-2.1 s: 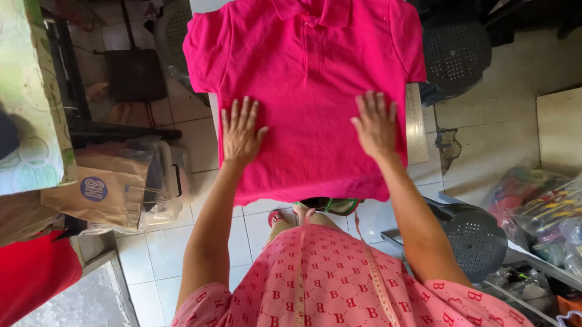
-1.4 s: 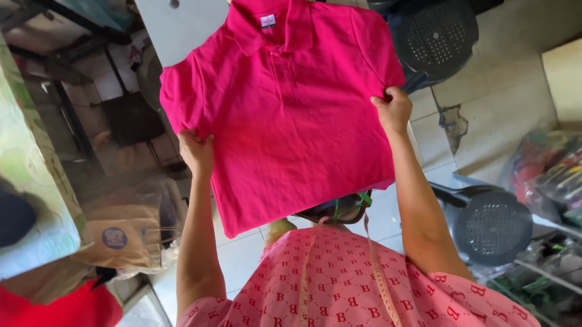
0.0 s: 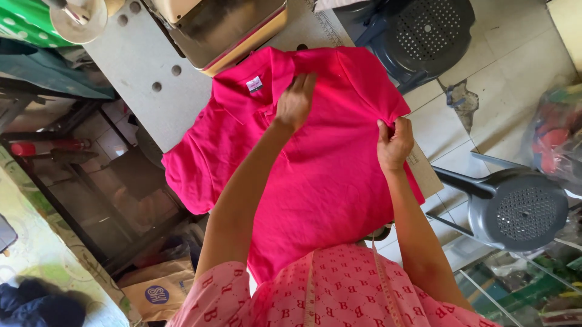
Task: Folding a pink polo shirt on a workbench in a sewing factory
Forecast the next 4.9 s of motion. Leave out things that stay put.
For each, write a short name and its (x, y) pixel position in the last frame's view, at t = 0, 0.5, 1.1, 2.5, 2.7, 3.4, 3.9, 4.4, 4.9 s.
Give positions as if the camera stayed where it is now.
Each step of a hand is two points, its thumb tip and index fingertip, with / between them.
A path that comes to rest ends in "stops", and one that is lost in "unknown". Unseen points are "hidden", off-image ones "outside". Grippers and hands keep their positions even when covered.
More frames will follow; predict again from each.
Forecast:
pink polo shirt with white neck label: (305, 168) (299, 164) (299, 164) (303, 161) (303, 162) (304, 156) (304, 154) (302, 154) (299, 157)
left hand: (310, 85)/(318, 74) (311, 86)/(322, 83) (310, 105)/(314, 99) (217, 209)/(214, 211) (222, 206)/(220, 206) (223, 203)/(215, 211) (217, 210)/(211, 213) (228, 237)/(227, 240) (243, 243)/(234, 248)
right hand: (378, 119)/(389, 122) (378, 116)/(387, 118) (372, 116)/(386, 117) (387, 117)/(399, 113) (383, 122)/(390, 121) (379, 121)/(391, 118) (383, 120)/(394, 118) (393, 148)/(402, 145) (401, 179)/(406, 176)

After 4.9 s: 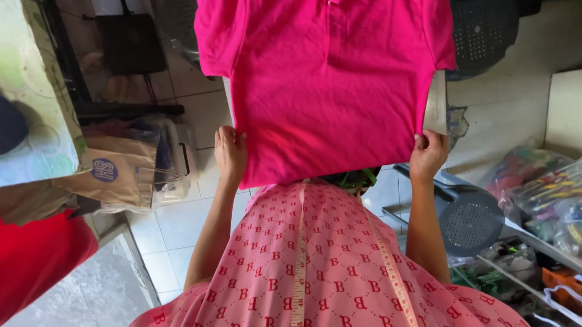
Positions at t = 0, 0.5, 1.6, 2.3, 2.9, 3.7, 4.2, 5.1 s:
pink polo shirt with white neck label: (327, 82) (325, 82) (330, 81) (330, 81) (333, 80) (334, 79) (333, 79) (327, 63)
left hand: (244, 134)/(234, 135) (229, 138)/(227, 139) (287, 83)/(281, 55) outside outside outside outside outside
right hand: (416, 133)/(424, 130) (427, 136)/(432, 136) (384, 85)/(383, 54) (393, 48)/(403, 29) (391, 45)/(402, 28) stops

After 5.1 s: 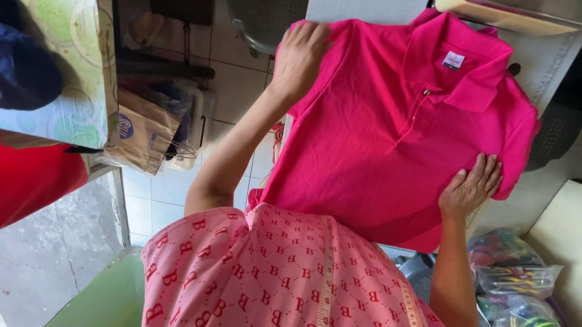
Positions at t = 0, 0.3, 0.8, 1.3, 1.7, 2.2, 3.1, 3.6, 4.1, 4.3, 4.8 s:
pink polo shirt with white neck label: (391, 141) (391, 142) (382, 147) (378, 151) (371, 151) (384, 150) (370, 187) (364, 193) (373, 201) stops
left hand: (328, 40)/(330, 34) (302, 121)/(295, 125) (298, 116)/(285, 121) (295, 124)/(287, 121) (287, 122)/(281, 122) (293, 146)/(290, 135) (263, 152)/(267, 143) (262, 166)/(260, 145) (360, 223)/(378, 199) (367, 227)/(386, 207) (393, 257)/(413, 243)
right hand: (465, 170)/(484, 155) (465, 172)/(482, 156) (466, 174)/(480, 157) (479, 198)/(478, 199) (480, 186)/(482, 190) (453, 209)/(470, 214) (442, 244)/(448, 233) (422, 252)/(420, 247) (440, 250)/(452, 252) (436, 263)/(453, 268) (437, 216)/(449, 211)

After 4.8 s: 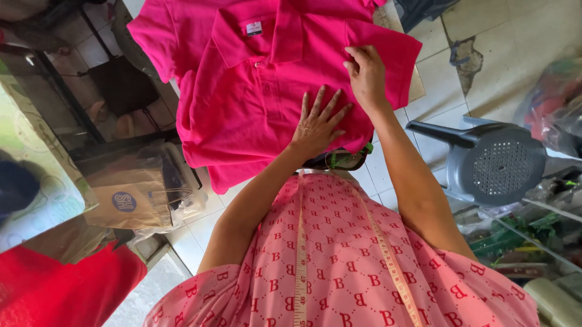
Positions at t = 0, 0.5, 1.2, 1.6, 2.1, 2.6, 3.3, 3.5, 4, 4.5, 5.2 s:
pink polo shirt with white neck label: (286, 91) (278, 93) (274, 93) (271, 95) (245, 105) (245, 106) (249, 139) (247, 128) (246, 107) stops
pink polo shirt with metal buttons: (186, 27) (186, 27) (186, 27) (186, 27) (186, 27) (186, 27) (186, 27) (186, 27) (186, 27) outside outside
left hand: (347, 131)/(350, 104) (327, 127)/(331, 108) (169, 88)/(161, 85) (172, 123)/(188, 137) (189, 158)/(188, 164) (174, 82)/(176, 74) (207, 145)/(207, 148) (185, 112)/(186, 114) (173, 38)/(164, 22) (174, 2)/outside unknown
right hand: (347, 62)/(346, 47) (387, 27)/(390, 27) (315, 48)/(313, 21) (309, 45)/(310, 21) (307, 46)/(307, 24) (337, 35)/(329, 14) (356, 94)/(355, 94) (355, 71)/(356, 64) outside outside outside

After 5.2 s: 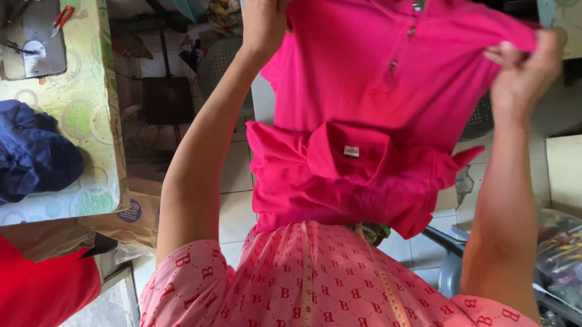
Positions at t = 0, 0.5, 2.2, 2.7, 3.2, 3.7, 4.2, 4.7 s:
pink polo shirt with white neck label: (346, 182) (346, 182) (332, 215) (361, 160) (336, 137) (333, 139) (331, 146) (336, 161)
pink polo shirt with metal buttons: (377, 82) (352, 85) hidden hidden (464, 255) (432, 257) (406, 237) (428, 264)
right hand: (509, 40)/(514, 38) (460, 46)/(472, 38) unknown

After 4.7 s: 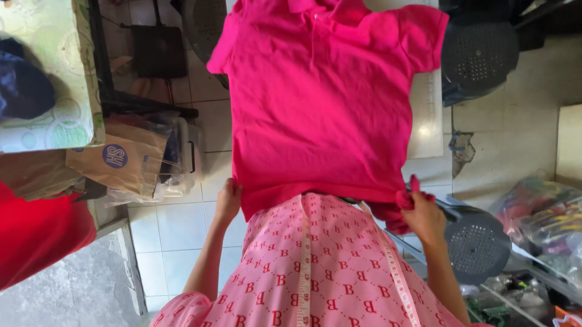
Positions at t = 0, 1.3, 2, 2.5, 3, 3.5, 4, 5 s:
pink polo shirt with white neck label: (320, 109) (328, 92) (323, 87) (317, 82) (316, 84) (316, 84) (316, 84) (319, 74)
pink polo shirt with metal buttons: (400, 209) (395, 135) (392, 132) (391, 132) (391, 132) (396, 132) (401, 138) (401, 141)
left hand: (241, 187)/(238, 189) (245, 29)/(231, 21) (235, 7)/(223, 2) (238, 9)/(245, 11) unknown
right hand: (402, 210)/(408, 200) (366, 131)/(384, 112) (366, 131)/(383, 111) (366, 132)/(382, 112) (365, 133)/(382, 113) (369, 133)/(385, 115) (367, 132)/(383, 117) (362, 136)/(380, 120)

